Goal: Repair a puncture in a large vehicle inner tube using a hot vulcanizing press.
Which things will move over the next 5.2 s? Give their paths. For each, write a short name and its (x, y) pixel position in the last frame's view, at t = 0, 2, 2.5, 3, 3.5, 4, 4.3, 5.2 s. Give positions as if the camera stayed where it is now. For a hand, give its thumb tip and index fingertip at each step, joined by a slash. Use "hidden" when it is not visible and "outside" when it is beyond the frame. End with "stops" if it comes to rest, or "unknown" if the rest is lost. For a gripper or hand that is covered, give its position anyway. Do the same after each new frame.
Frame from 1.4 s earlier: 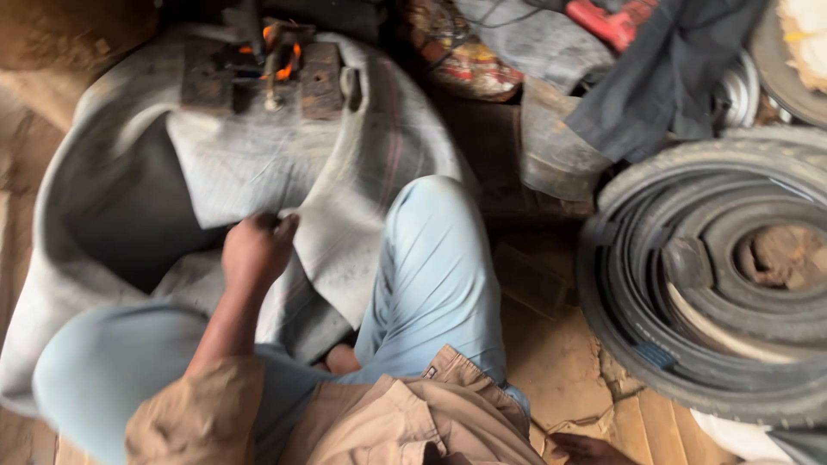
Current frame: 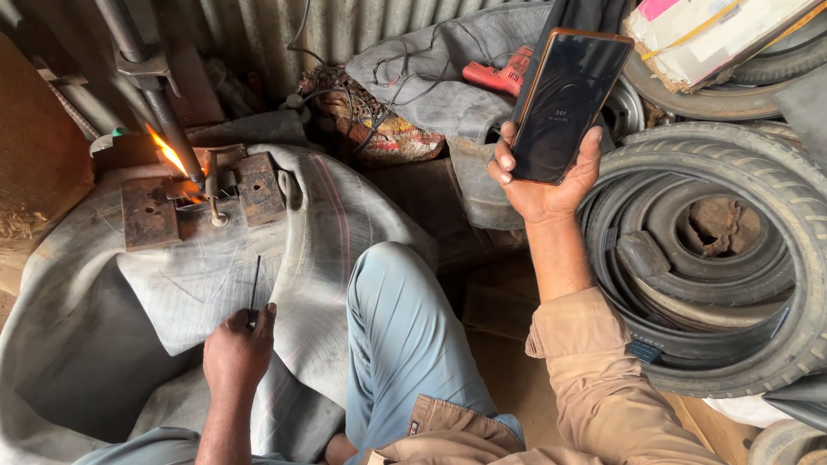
thin metal rod: (255, 289) (276, 262) (271, 263) (232, 315) (201, 256) (202, 146) (211, 147) (194, 164)
left hand: (270, 307)/(259, 322) (293, 282)/(283, 293) (282, 283)/(272, 297) (186, 299)/(193, 296) (159, 278)/(181, 275) (289, 348)/(266, 342) (265, 327)/(234, 314) (175, 295)/(106, 278)

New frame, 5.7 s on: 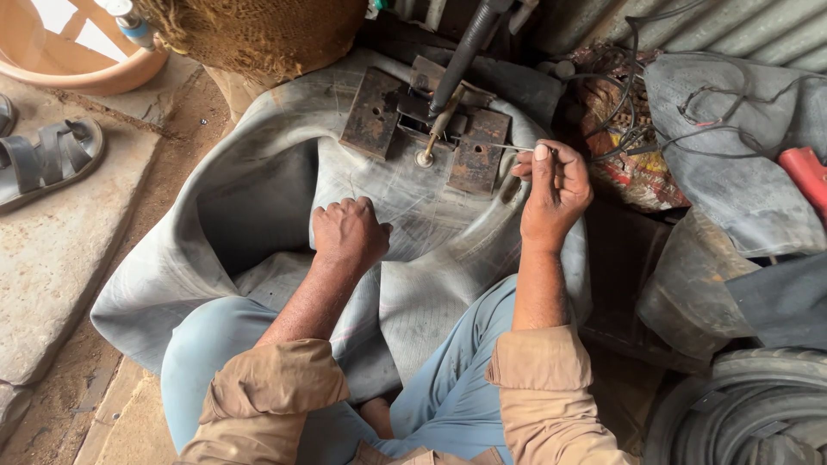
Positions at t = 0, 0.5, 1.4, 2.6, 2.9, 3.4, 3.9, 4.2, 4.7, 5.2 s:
thin metal rod: (496, 145) (522, 146) (534, 149) (483, 144) (474, 145) (475, 150) (471, 151) (466, 153) (467, 151) (502, 140)
left hand: (390, 230)/(362, 223) (436, 203)/(422, 133) (457, 199)/(430, 128) (408, 252)/(386, 247) (408, 228)/(385, 231) (399, 235)/(378, 236) (400, 239)/(375, 238) stops
right hand: (543, 149)/(540, 143) (571, 153)/(566, 150) (582, 154)/(575, 151) (513, 153)/(517, 145) (501, 159)/(505, 148) (496, 166)/(496, 153) (493, 168)/(491, 155) (489, 169)/(488, 157) (495, 169)/(494, 158) (544, 157)/(543, 150)

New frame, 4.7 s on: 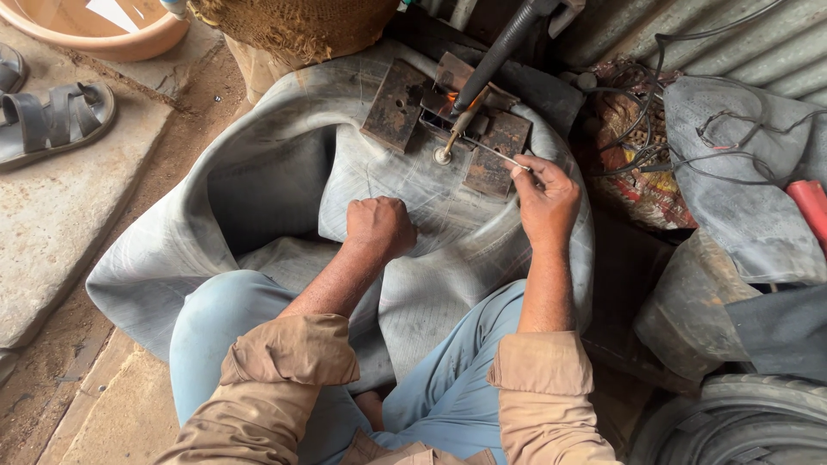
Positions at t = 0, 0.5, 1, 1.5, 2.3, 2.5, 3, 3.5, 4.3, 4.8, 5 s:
thin metal rod: (488, 149) (525, 141) (467, 144) (453, 149) (508, 146) (499, 146) (487, 144) (489, 145) (496, 144) stops
right hand: (515, 169)/(515, 158) (565, 161)/(565, 154) (487, 167)/(489, 153) (455, 169)/(459, 157) (534, 158)/(538, 153) (518, 158)/(523, 151) (497, 161)/(502, 153) (508, 159)/(514, 152) (521, 157)/(523, 149) (507, 163)/(508, 148) (512, 164)/(513, 150)

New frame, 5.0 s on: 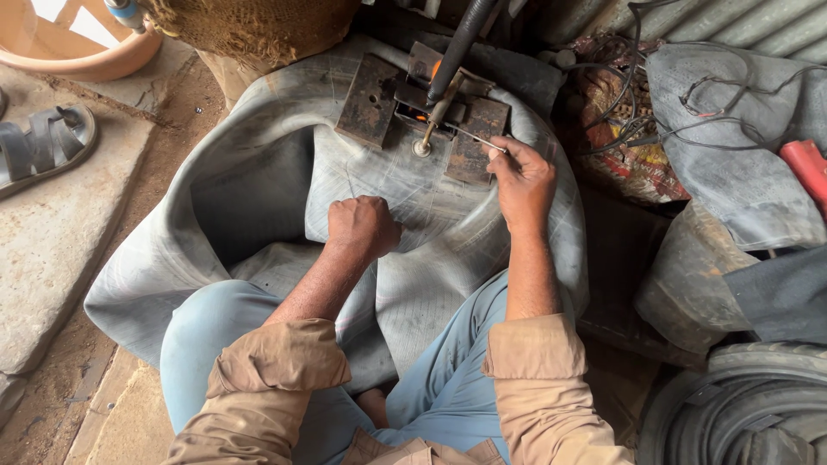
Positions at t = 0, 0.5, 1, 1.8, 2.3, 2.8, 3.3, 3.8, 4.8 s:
thin metal rod: (473, 137) (489, 135) (495, 131) (517, 135) stops
right hand: (491, 152)/(491, 138) (511, 146)/(510, 139) (532, 145)/(531, 139) (565, 139)/(560, 140) stops

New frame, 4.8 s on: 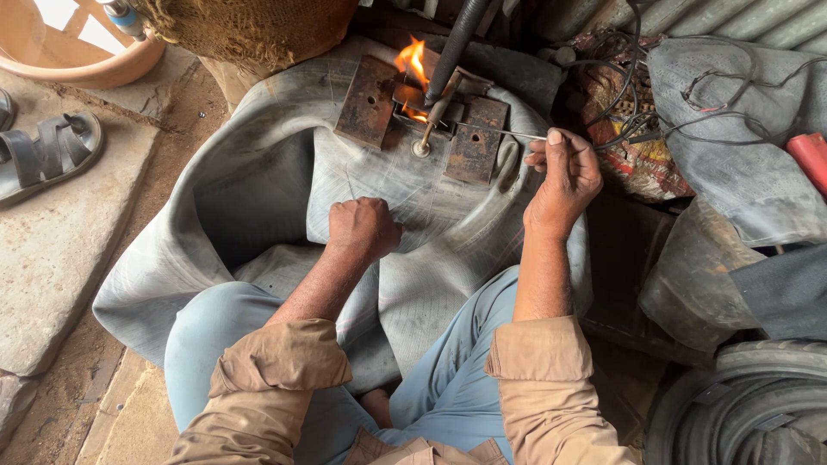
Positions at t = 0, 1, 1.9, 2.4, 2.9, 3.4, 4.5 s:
thin metal rod: (509, 132) (510, 131) (510, 130) (510, 129) (509, 129) (561, 93) hidden
left hand: (402, 231)/(371, 235) (403, 230)/(373, 236) (401, 229)/(373, 234) (402, 229)/(374, 233) (403, 229)/(373, 233) (401, 226)/(374, 230) (399, 214)/(391, 211)
right hand: (557, 132)/(549, 136) (559, 133)/(551, 133) (558, 132)/(551, 132) (559, 132)/(553, 132) (559, 130)/(553, 130) (598, 128)/(600, 118) outside

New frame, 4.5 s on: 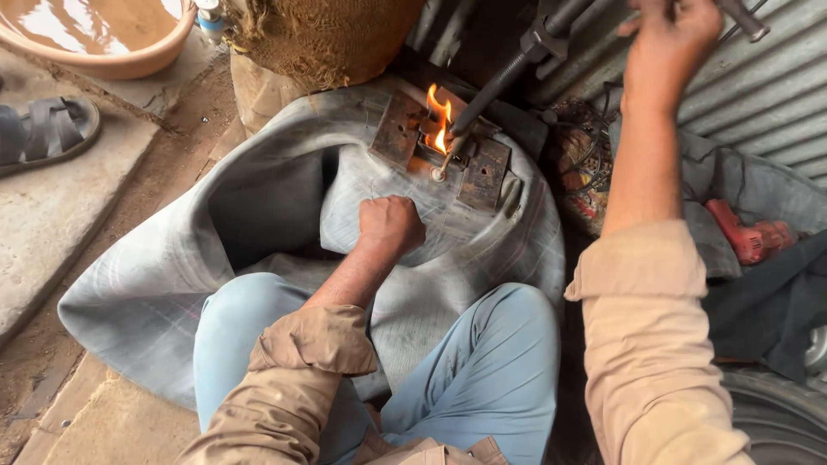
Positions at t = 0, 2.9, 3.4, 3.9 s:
large grey rubber inner tube: (342, 239) (342, 239) (342, 239) (385, 247)
left hand: (412, 226)/(402, 223) outside outside (140, 293)/(125, 301)

